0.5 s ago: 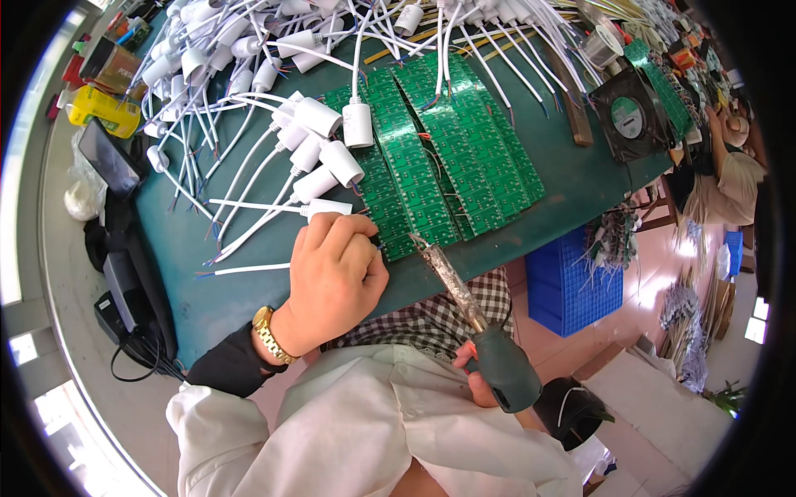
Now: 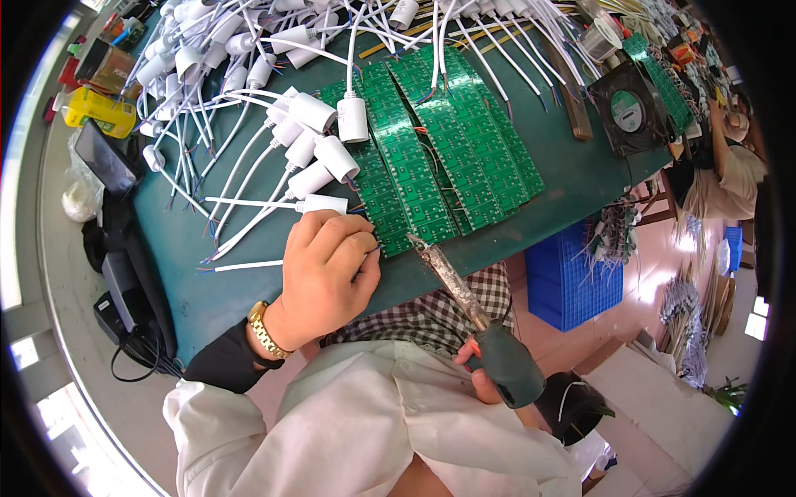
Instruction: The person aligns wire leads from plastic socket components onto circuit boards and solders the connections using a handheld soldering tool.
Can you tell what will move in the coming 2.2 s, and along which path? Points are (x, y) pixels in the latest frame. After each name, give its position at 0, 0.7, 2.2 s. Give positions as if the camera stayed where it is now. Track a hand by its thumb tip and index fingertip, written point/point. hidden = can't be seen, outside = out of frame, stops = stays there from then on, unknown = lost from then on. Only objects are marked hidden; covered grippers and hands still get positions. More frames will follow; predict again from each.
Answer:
soldering iron with dark green handle: (488, 335) (478, 334) (535, 302)
white plastic socket with wire lead: (277, 263) (278, 261) (344, 276)
left hand: (368, 252)/(370, 244) (364, 255)/(370, 246) (338, 110)/(332, 92)
right hand: (464, 364)/(461, 349) (459, 369)/(457, 355) (514, 346)/(509, 308)

